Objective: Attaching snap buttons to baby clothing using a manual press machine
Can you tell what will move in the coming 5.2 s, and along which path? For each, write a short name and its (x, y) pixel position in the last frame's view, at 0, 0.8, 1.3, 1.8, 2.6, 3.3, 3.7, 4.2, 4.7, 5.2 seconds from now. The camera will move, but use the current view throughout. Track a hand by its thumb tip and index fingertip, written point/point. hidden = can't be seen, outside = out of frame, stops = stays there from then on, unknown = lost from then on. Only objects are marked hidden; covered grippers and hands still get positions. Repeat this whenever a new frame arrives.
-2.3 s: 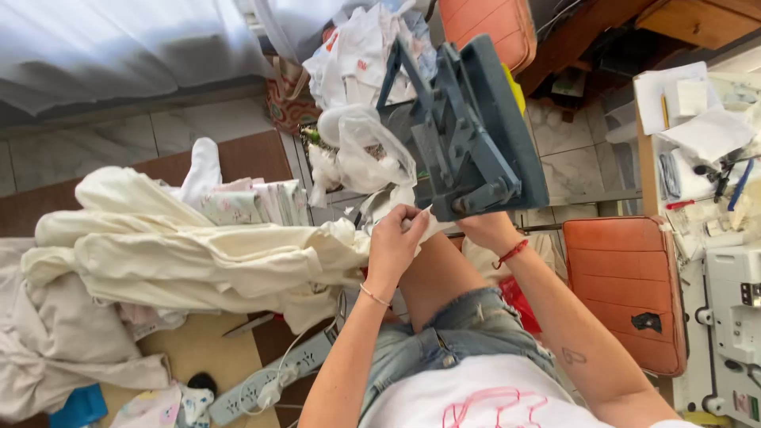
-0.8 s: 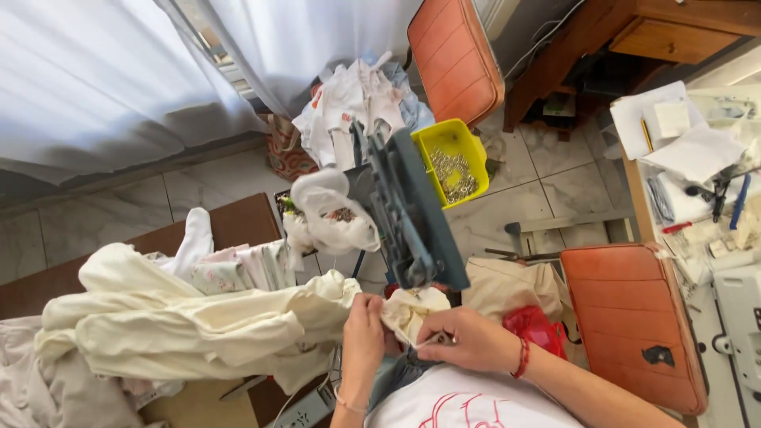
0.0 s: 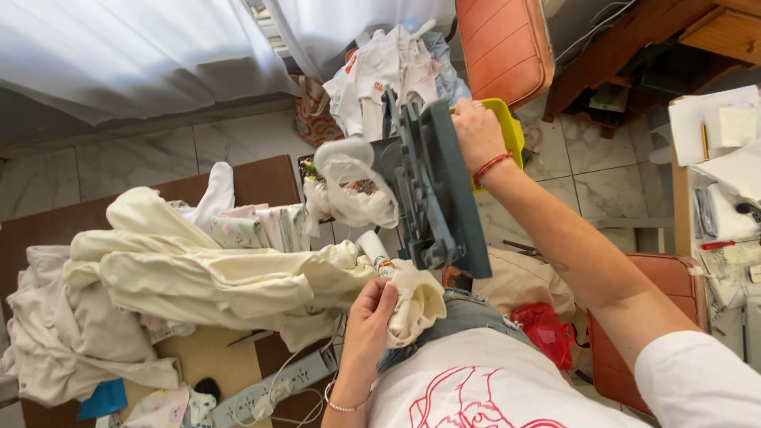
cream baby garment with a colorful print: (410, 297) (410, 310) (418, 311) (419, 310) (420, 312) (416, 313) (424, 290) (417, 283) stops
left hand: (393, 285)/(402, 291) (396, 292)/(404, 298) (398, 292)/(406, 299) (401, 292)/(408, 297) (411, 293)/(418, 293) (407, 297)/(416, 295) (409, 260)/(413, 263) (403, 255)/(405, 260) (404, 257)/(406, 263) (402, 266)/(408, 267)
right hand: (450, 125)/(458, 130) (459, 250)/(434, 246) (433, 259)/(435, 257) (483, 154)/(484, 155) (437, 226)/(437, 218) (443, 257)/(433, 256) (438, 249)/(432, 240) (427, 248)/(425, 244) (428, 253)/(428, 254) (433, 291)/(435, 274)

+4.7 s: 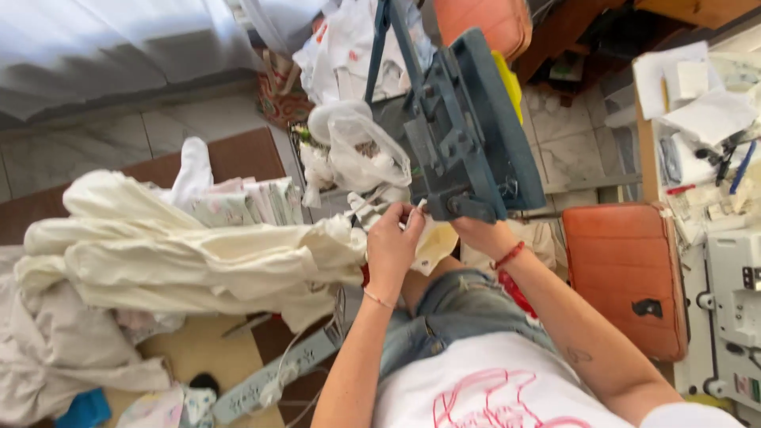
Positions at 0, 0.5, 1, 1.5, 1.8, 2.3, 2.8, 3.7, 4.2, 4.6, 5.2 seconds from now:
cream baby garment with a colorful print: (433, 241) (433, 243) (473, 302) (464, 272) (456, 262) (463, 264) (454, 269) (451, 270) (453, 276) (444, 279) (438, 278)
left hand: (419, 214)/(419, 221) (421, 221)/(424, 223) (466, 293)/(465, 296) (486, 294)/(486, 291) (494, 293)/(493, 288) (479, 290)/(469, 294) (468, 293)/(460, 302) (470, 291)/(464, 297) (472, 297)/(465, 304) (468, 299)/(462, 306) (465, 297)/(459, 305)
right hand: (439, 210)/(438, 211) (451, 245)/(450, 228) (498, 312)/(487, 321) (501, 280)/(499, 278) (501, 275)/(487, 276) (492, 202)/(493, 189) (439, 94)/(447, 98) (454, 216)/(434, 211) (485, 116)/(483, 119) (496, 115)/(495, 115) (458, 182)/(450, 180)

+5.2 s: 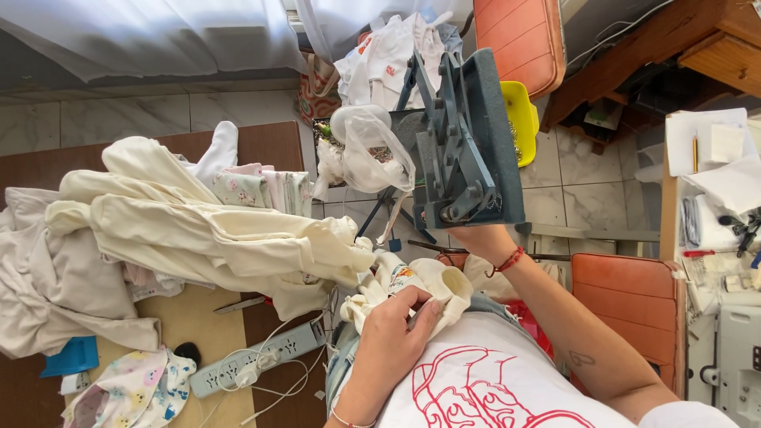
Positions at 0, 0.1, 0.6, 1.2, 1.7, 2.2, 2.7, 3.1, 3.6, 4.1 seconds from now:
cream baby garment with a colorful print: (416, 283) (417, 283) (416, 285) (417, 282) (416, 282) (405, 281) (423, 260) (424, 232) (416, 220) (429, 243)
left hand: (437, 306)/(431, 313) (436, 305)/(430, 313) (435, 306)/(430, 314) (417, 322)/(415, 307) (404, 313)/(410, 326) (409, 317)/(402, 310) (418, 260)/(416, 261) (416, 221)/(416, 224) (410, 217)/(410, 219) (415, 221)/(414, 224)
right hand: (456, 199)/(448, 195) (452, 203)/(445, 199) (445, 221)/(439, 219) (450, 312)/(449, 298) (450, 346)/(433, 319) (424, 323)/(421, 318) (433, 253)/(428, 255) (445, 220)/(445, 217) (444, 218)/(445, 208) (433, 220)/(433, 204)

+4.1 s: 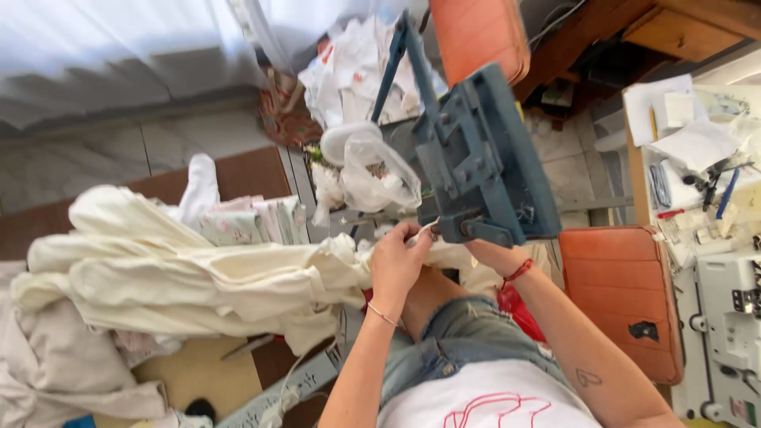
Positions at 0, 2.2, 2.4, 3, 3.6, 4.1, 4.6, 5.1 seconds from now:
cream baby garment with a colorful print: (442, 251) (520, 308) (542, 290) (526, 274) (503, 277) (483, 301) (494, 296) (508, 284)
left hand: (430, 234)/(426, 235) (403, 325)/(418, 318) (442, 304)/(453, 273) (527, 295)/(519, 257) (503, 289)/(496, 308) (479, 337)/(457, 343) (467, 344)/(466, 349) (514, 309)/(495, 318)
right hand: (440, 226)/(436, 210) (493, 239)/(487, 241) (568, 226)/(537, 206) (545, 298)/(557, 282) (519, 320)/(507, 302) (516, 330)/(504, 313) (513, 320)/(509, 304) (527, 290)/(529, 288)

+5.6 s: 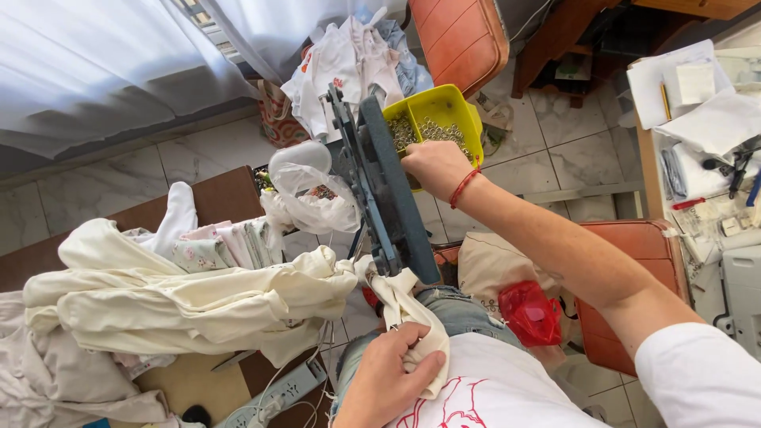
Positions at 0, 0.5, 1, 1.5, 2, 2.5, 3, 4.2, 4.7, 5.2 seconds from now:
cream baby garment with a colorful print: (414, 323) (400, 321) (399, 314) (392, 314) (385, 314) (384, 317) (389, 281) (398, 263) (397, 289) (396, 297)
left hand: (436, 358)/(431, 348) (423, 352)/(416, 334) (423, 351)/(415, 332) (420, 354)/(412, 336) (421, 356)/(415, 342) (409, 358)/(411, 341) (380, 267)/(379, 264) (368, 255)/(368, 254) (397, 294)/(395, 287) (416, 318)/(410, 311)
right hand: (416, 171)/(416, 175) (405, 218)/(401, 217) (421, 206)/(412, 197) (447, 156)/(448, 160) (400, 226)/(396, 207) (415, 281)/(403, 288) (414, 253)/(398, 241) (448, 235)/(430, 229) (409, 264)/(405, 261) (414, 166)/(416, 170)

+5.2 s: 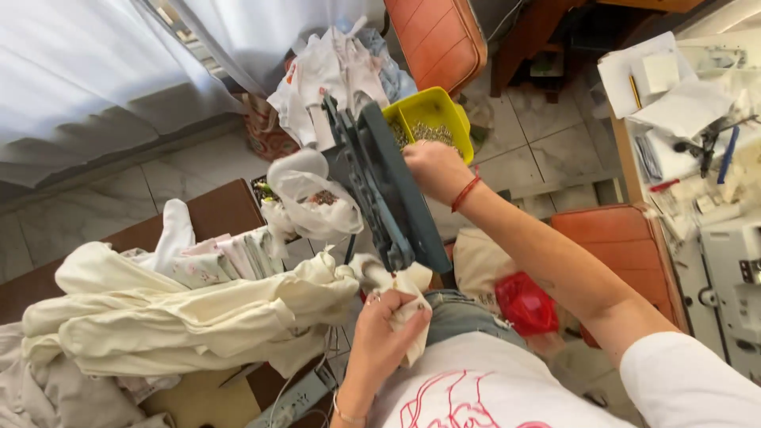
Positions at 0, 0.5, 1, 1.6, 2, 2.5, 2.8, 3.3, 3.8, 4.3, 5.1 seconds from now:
cream baby garment with a colorful print: (404, 297) (401, 300) (394, 297) (395, 300) (391, 299) (382, 293) (379, 298) (385, 309) (379, 305) (382, 305) (379, 322)
left hand: (425, 316)/(419, 310) (418, 314)/(412, 311) (416, 314)/(410, 304) (415, 313)/(409, 306) (415, 314)/(410, 307) (414, 318)/(406, 307) (411, 320)/(405, 310) (411, 322)/(407, 314) (413, 324)/(406, 316) (414, 323)/(408, 315) (425, 391)/(430, 382)
right hand: (412, 170)/(414, 174) (411, 172)/(413, 173) (425, 180)/(426, 190) (419, 264)/(438, 263) (435, 156)/(437, 159) (441, 154)/(445, 164) (446, 165)/(449, 164) (422, 233)/(407, 226) (385, 257)/(382, 251) (381, 268)/(385, 263) (423, 331)/(416, 350)

